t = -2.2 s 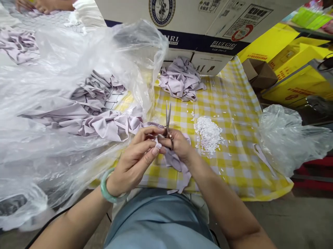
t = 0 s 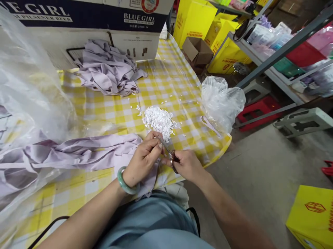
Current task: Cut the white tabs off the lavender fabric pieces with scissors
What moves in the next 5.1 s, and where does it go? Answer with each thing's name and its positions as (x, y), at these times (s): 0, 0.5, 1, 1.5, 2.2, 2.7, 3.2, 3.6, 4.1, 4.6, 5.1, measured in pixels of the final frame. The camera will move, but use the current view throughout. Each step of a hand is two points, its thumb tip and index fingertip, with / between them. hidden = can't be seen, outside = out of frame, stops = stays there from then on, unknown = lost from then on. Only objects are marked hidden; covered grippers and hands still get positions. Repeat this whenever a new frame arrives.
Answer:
metal scissors: (170, 155) (157, 176) (155, 174) outside (112, 137) (121, 134) (127, 169) (130, 173) (132, 173) (152, 158) (165, 148)
lavender fabric piece: (140, 169) (116, 178) hidden (66, 30) (70, 72) hidden hidden hidden hidden hidden hidden
lavender fabric piece: (112, 146) (112, 146) (112, 146) (112, 146) (101, 154) (89, 159) (88, 164) (91, 162) (91, 163) (104, 163) (127, 167)
left hand: (164, 142)/(164, 157) (62, 214)/(54, 248) outside/(37, 186) (63, 53)/(65, 37) (64, 169)/(73, 172) (56, 203)/(63, 218) (78, 172)/(97, 179) (98, 177)/(111, 188) (106, 178)/(119, 187) (138, 154)/(146, 166) (142, 164)/(141, 177)
right hand: (165, 162)/(177, 167) (147, 186)/(150, 175) (101, 216)/(137, 198) (74, 13)/(98, 28) (106, 150)/(109, 144) (98, 153)/(103, 144) (103, 196)/(122, 179) (109, 206)/(139, 185) (118, 198)/(143, 185) (144, 170)/(163, 171) (149, 154)/(161, 156)

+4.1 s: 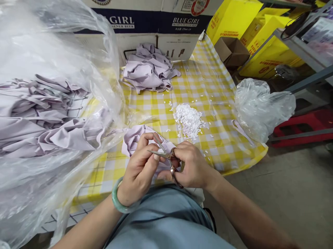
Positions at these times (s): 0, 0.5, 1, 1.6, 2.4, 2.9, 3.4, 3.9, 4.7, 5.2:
metal scissors: (170, 156) (184, 148) (197, 143) (159, 132) (157, 131) (157, 130) (158, 135) (170, 153) (164, 155) (165, 155)
lavender fabric piece: (140, 140) (151, 142) (164, 150) (153, 155) (151, 158) (150, 159) (146, 162) (147, 157) (160, 152) (160, 153)
left hand: (159, 152)/(165, 163) (180, 141)/(185, 152) (180, 150)/(178, 161) (124, 132)/(127, 136) (109, 155)/(123, 134) (142, 140)/(143, 149) (134, 138)/(142, 149) (130, 140)/(139, 149) (150, 147)/(155, 157) (153, 148)/(160, 157)
right hand: (159, 172)/(178, 169) (177, 157)/(194, 162) (183, 144)/(192, 149) (163, 135)/(164, 135) (151, 140)/(154, 133) (151, 138)/(154, 134) (148, 148)/(154, 144) (157, 162)/(171, 157) (159, 168)/(176, 169) (160, 168)/(176, 168)

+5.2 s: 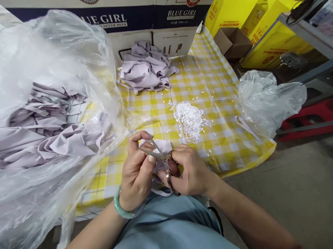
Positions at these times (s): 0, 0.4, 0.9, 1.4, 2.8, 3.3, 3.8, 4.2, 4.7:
metal scissors: (166, 158) (180, 152) (201, 147) (161, 122) (158, 110) (172, 136) (155, 208) (151, 132) (153, 127)
lavender fabric piece: (160, 158) (157, 159) (168, 162) (144, 126) (124, 62) (124, 62) hidden hidden hidden
lavender fabric piece: hidden hidden hidden hidden hidden (132, 135) (126, 137) (127, 139) (124, 136)
left hand: (152, 153)/(160, 162) (172, 143)/(177, 155) (161, 141)/(164, 153) (142, 125)/(147, 121) unknown
right hand: (161, 173)/(179, 173) (178, 162)/(192, 167) (186, 158)/(194, 153) (156, 128)/(157, 125) (133, 126)/(150, 116) (169, 144)/(167, 138) (160, 200)/(152, 198) (137, 145)/(145, 134) (139, 138)/(142, 127)

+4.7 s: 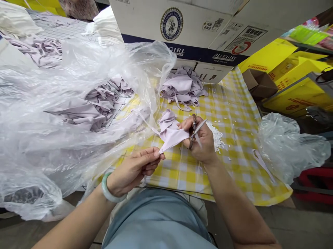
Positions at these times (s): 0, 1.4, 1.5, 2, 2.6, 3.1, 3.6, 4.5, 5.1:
metal scissors: (195, 132) (197, 162) (197, 162) (199, 163) (221, 165) (195, 157) (161, 143) (157, 133) (188, 162)
lavender fabric piece: (171, 131) (180, 136) (181, 136) (185, 136) (186, 137) (168, 151) (161, 147) (155, 159) (171, 149)
left hand: (161, 151)/(164, 159) (193, 151)/(195, 161) (194, 152)/(196, 162) (199, 154)/(200, 164) (208, 153)/(207, 163) (152, 144)/(159, 142) (141, 143)/(145, 150) (148, 134)/(154, 147) (180, 150)/(186, 162)
right hand: (180, 137)/(187, 130) (187, 170)/(203, 174) (188, 169)/(203, 174) (190, 169)/(205, 176) (208, 164)/(215, 170) (184, 159)/(189, 155) (159, 150)/(161, 143) (146, 140)/(151, 145) (175, 172)/(191, 172)

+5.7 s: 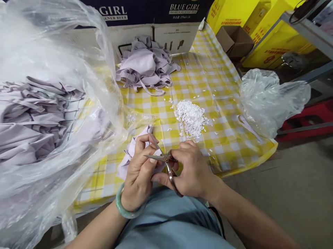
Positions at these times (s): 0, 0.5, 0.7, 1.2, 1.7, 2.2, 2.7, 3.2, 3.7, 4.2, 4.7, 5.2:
metal scissors: (166, 158) (173, 157) (183, 156) (186, 154) (153, 61) (128, 99) (122, 136) (155, 123) (174, 136) (157, 114) (168, 143) (139, 114)
lavender fabric piece: (135, 154) (140, 151) (145, 153) (147, 157) (133, 57) (119, 50) hidden hidden hidden hidden hidden hidden
lavender fabric piece: hidden hidden hidden hidden hidden hidden (93, 128) hidden (107, 138) (105, 137) (80, 146) (87, 151)
left hand: (153, 155)/(163, 166) (163, 152)/(167, 166) (175, 148)/(177, 162) (150, 167)/(144, 157) (124, 79)/(125, 61) (54, 117)/(46, 111) (102, 131)/(96, 130) unknown
right hand: (149, 179)/(174, 171) (158, 172)/(183, 172) (171, 164)/(191, 170) (168, 167)/(175, 141) (146, 79)/(148, 65) (117, 110)/(133, 108) (114, 150)/(128, 140) (136, 135)/(149, 127) (164, 143)/(169, 136) (147, 123)/(154, 119) (146, 159)/(158, 151) (117, 132)/(137, 120)

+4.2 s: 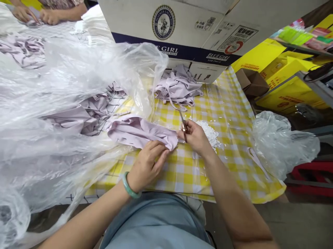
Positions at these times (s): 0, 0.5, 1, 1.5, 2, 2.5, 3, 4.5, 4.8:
metal scissors: (184, 127) (191, 151) (184, 124) (180, 147) (192, 170) (191, 170) (194, 170) (191, 125) (165, 132)
lavender fabric piece: (143, 133) (135, 134) (142, 138) (138, 143) (148, 143) (151, 144) (155, 144) (166, 152) (161, 162)
left hand: (168, 150)/(171, 153) (166, 145)/(165, 153) (154, 157)/(156, 162) (167, 148)/(173, 158) (183, 157)/(186, 168) (185, 159)/(186, 170) (192, 159)/(191, 171) (157, 152)/(158, 161) (163, 141)/(171, 151)
right hand: (175, 131)/(181, 130) (170, 159)/(180, 156) (169, 131)/(177, 127) (167, 153)/(174, 151) (180, 179)/(195, 183) (180, 179)/(195, 183) (185, 176)/(200, 184) (174, 136)/(177, 129) (153, 141)/(156, 140)

